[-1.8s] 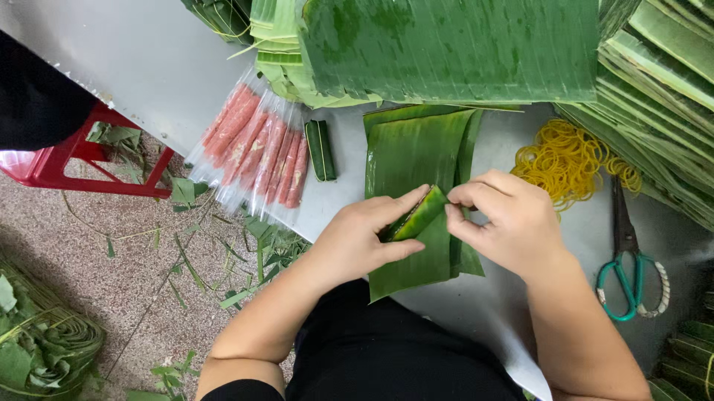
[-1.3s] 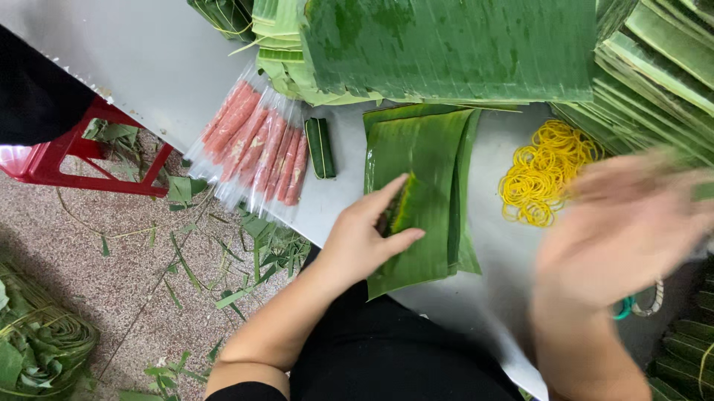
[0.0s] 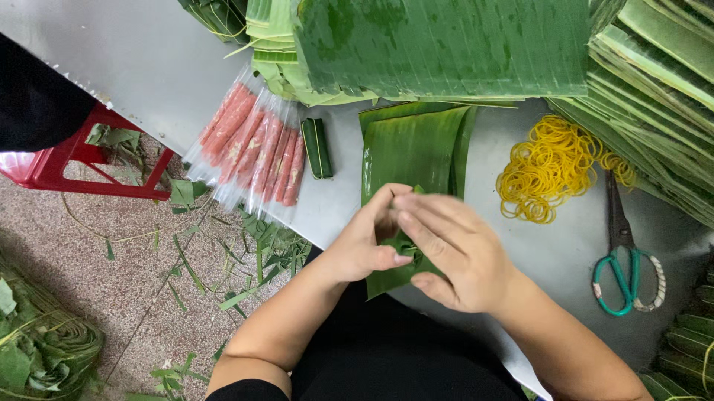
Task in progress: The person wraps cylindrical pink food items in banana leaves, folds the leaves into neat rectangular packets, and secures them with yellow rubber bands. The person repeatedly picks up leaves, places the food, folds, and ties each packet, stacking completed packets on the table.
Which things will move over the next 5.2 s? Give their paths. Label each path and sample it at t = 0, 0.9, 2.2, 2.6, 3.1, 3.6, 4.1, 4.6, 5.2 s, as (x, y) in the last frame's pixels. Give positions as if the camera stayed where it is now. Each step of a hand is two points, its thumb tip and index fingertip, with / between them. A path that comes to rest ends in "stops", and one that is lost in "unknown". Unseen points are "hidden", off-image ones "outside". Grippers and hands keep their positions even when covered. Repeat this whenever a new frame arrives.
folded banana leaf packet: (408, 234) (424, 251) (285, 178) (277, 174) (382, 219) (405, 222) (402, 218) (405, 252) (421, 221)
yellow rubber band: hidden hidden hidden hidden (580, 176) (429, 227) (425, 225) (452, 206) (416, 217)
bunch of plastic-wrapped pink meat sticks: (250, 145) (250, 145) (246, 135) (237, 131) (237, 141) stops
left hand: (410, 261)/(418, 198) (416, 291)/(423, 202) (294, 204)/(273, 157) (291, 201)/(266, 147) (393, 270)/(367, 177) (382, 265)/(420, 183) (373, 259)/(417, 185) (382, 303)/(401, 200) (415, 259)/(431, 189)
right hand: (411, 281)/(403, 221) (439, 218)/(433, 200) (564, 174)/(573, 172) (562, 168)/(570, 165) (570, 169)/(575, 166) (437, 229)/(440, 222) (443, 230)/(440, 229) (546, 203)/(501, 209) (420, 276)/(427, 266)

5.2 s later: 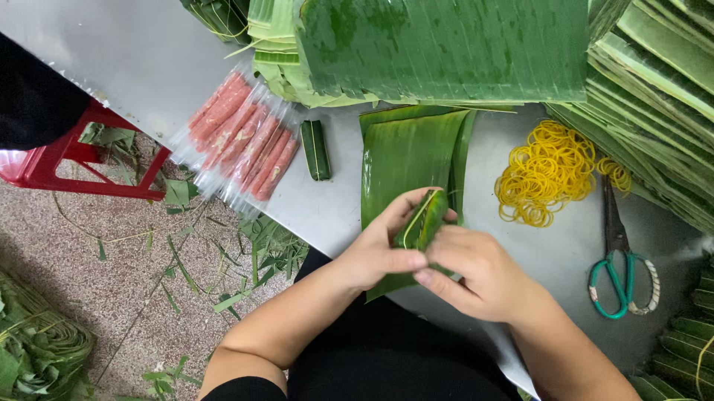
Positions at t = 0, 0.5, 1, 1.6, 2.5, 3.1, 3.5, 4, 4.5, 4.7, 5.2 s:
folded banana leaf packet: (423, 221) (415, 254) (415, 220) (384, 242) (322, 159) stops
yellow rubber band: (417, 217) (448, 217) (405, 223) (384, 244) (332, 152) stops
banana leaf sheet with ragged edge: (442, 48) (442, 48) (442, 48) (442, 48) (423, 58) (466, 120) (454, 133) (445, 151) (356, 150) (420, 183) (430, 202)
left hand: (416, 259)/(432, 189) (437, 266)/(383, 226) (438, 262)/(405, 174) (384, 294)/(396, 195) (376, 197)/(373, 148) (371, 162)/(383, 144) (334, 156)/(350, 145) (359, 174)/(374, 168) (332, 174)/(329, 155) (392, 217)/(393, 190) (392, 209)/(403, 194)
right hand: (420, 276)/(428, 266) (450, 226)/(435, 185) (429, 257)/(417, 219) (436, 217)/(421, 213) (519, 80)/(522, 59) (453, 181)/(450, 153) (472, 171)/(452, 191) (511, 192)/(498, 203) (464, 227)/(456, 242) (403, 263)/(409, 270) (428, 218)/(422, 190)

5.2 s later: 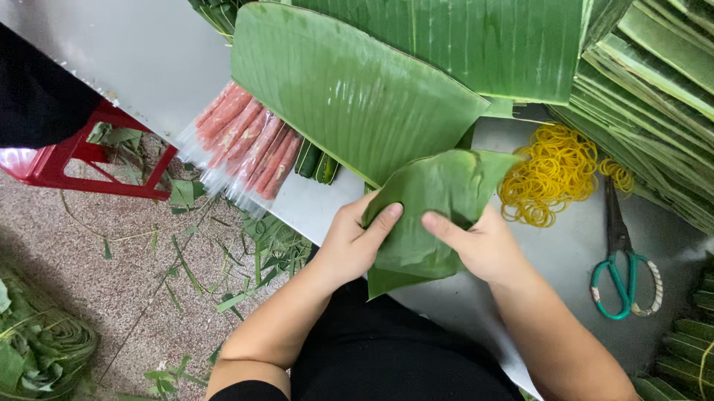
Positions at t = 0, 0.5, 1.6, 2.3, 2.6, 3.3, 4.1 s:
banana leaf sheet with ragged edge: (433, 206) (384, 200) (354, 232) (292, 226) (290, 230) (312, 152) (271, 191)
banana leaf sheet with rounded end: (351, 89) (351, 89) (380, 132) (173, 121) (151, 106) (385, 185) (455, 137)
torn square banana leaf piece: hidden hidden hidden (617, 98) (412, 212) (418, 260) (418, 260)
left hand: (395, 212)/(406, 197) (352, 177)/(392, 174) (355, 199)/(364, 182) (226, 176)/(260, 197) (278, 189)/(282, 182) (340, 198)/(350, 171) (271, 171)/(288, 169)
right hand: (430, 222)/(424, 194) (452, 244)/(440, 222) (454, 177)/(450, 155) (607, 132)/(603, 109) (436, 193)/(447, 159) (463, 205)/(469, 203) (515, 174)/(527, 171)

